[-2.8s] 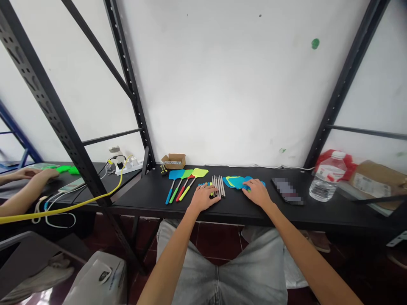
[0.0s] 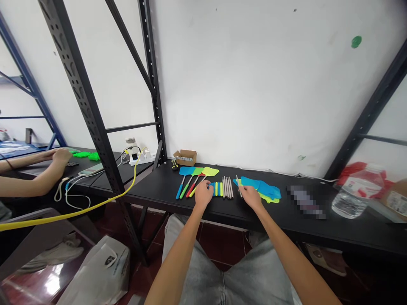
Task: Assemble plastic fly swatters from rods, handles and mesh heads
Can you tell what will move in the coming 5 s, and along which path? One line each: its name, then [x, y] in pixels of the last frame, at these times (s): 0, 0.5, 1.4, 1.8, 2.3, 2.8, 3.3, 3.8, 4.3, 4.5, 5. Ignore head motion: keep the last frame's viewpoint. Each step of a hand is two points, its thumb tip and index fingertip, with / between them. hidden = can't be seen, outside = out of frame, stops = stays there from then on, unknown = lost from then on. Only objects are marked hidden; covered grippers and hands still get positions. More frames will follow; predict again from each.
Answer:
metal rod: [239, 186] [259, 185] [259, 185] [259, 185] [256, 183] [251, 183] [250, 184] [249, 184] [247, 185] [245, 185] [240, 185]
blue plastic handle: hidden hidden [210, 181] [214, 181] [219, 184] [223, 187] stops
left hand: [210, 186]/[211, 184] [210, 188]/[209, 186] [206, 186]/[207, 180] [210, 185]/[213, 181] [216, 188]/[220, 185] [219, 189]/[224, 186] [219, 190]/[226, 186] [220, 190]/[226, 186] [222, 191]/[227, 188] [222, 191]/[227, 187] [218, 189]/[224, 186]
right hand: [240, 186]/[243, 195] [246, 183]/[246, 185] [246, 183]/[247, 185] [247, 183]/[248, 184] [248, 182]/[245, 183] [244, 184]/[241, 185] [243, 184]/[240, 185] [243, 184]/[240, 187] [241, 186]/[238, 190] [239, 187]/[237, 191] [246, 182]/[243, 183]

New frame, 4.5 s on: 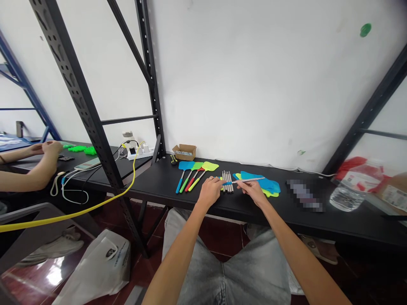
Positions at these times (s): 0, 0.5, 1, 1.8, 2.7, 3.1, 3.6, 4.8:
metal rod: [245, 180] [240, 179] [239, 178] stops
right hand: [239, 182]/[237, 185] [247, 176]/[243, 177] [250, 175]/[249, 178] [247, 176]/[247, 180] stops

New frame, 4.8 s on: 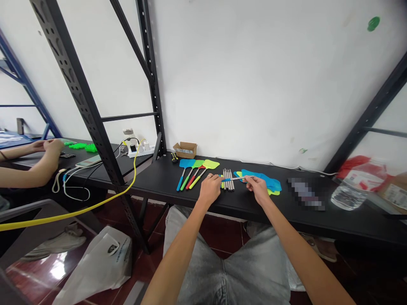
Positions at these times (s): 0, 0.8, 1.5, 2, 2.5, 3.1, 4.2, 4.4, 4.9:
blue mesh swatter head: [252, 174] [252, 174] [252, 174] [252, 174] [251, 169] [259, 172] [241, 172] [244, 173] [265, 170]
metal rod: [238, 179] [239, 179] [237, 178] [237, 178] [235, 177] [236, 178] [233, 172] stops
right hand: [246, 176]/[245, 179] [246, 176]/[244, 179] [250, 180]/[253, 173] [246, 182]/[247, 179] [254, 177]/[254, 174] [257, 180]/[256, 181] [243, 182]/[245, 187] [242, 182]/[245, 190] [256, 175]/[254, 185]

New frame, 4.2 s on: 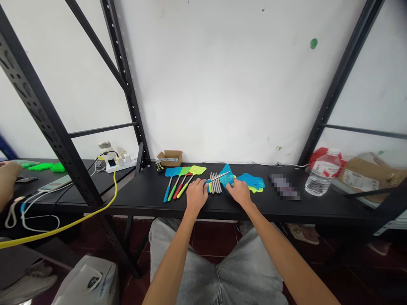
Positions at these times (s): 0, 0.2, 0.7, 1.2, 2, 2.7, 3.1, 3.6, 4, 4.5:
blue mesh swatter head: [226, 175] [229, 176] [247, 171] stops
metal rod: [219, 176] [219, 176] [219, 177] [224, 183] stops
right hand: [229, 184]/[232, 189] [229, 185]/[232, 191] [241, 176]/[240, 185] [237, 175]/[236, 179] stops

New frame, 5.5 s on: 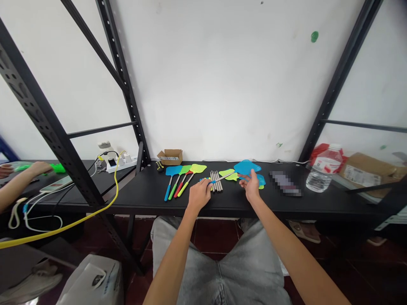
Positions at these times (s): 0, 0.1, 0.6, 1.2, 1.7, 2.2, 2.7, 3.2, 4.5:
left hand: [211, 184]/[212, 183] [211, 184]/[212, 184] [208, 182]/[206, 187] [205, 180]/[203, 184] [206, 181]/[205, 185] [215, 187]/[210, 187] stops
right hand: [253, 169]/[245, 174] [256, 170]/[250, 170] [251, 173]/[252, 167] [244, 177]/[248, 168] [243, 178]/[248, 168] unknown

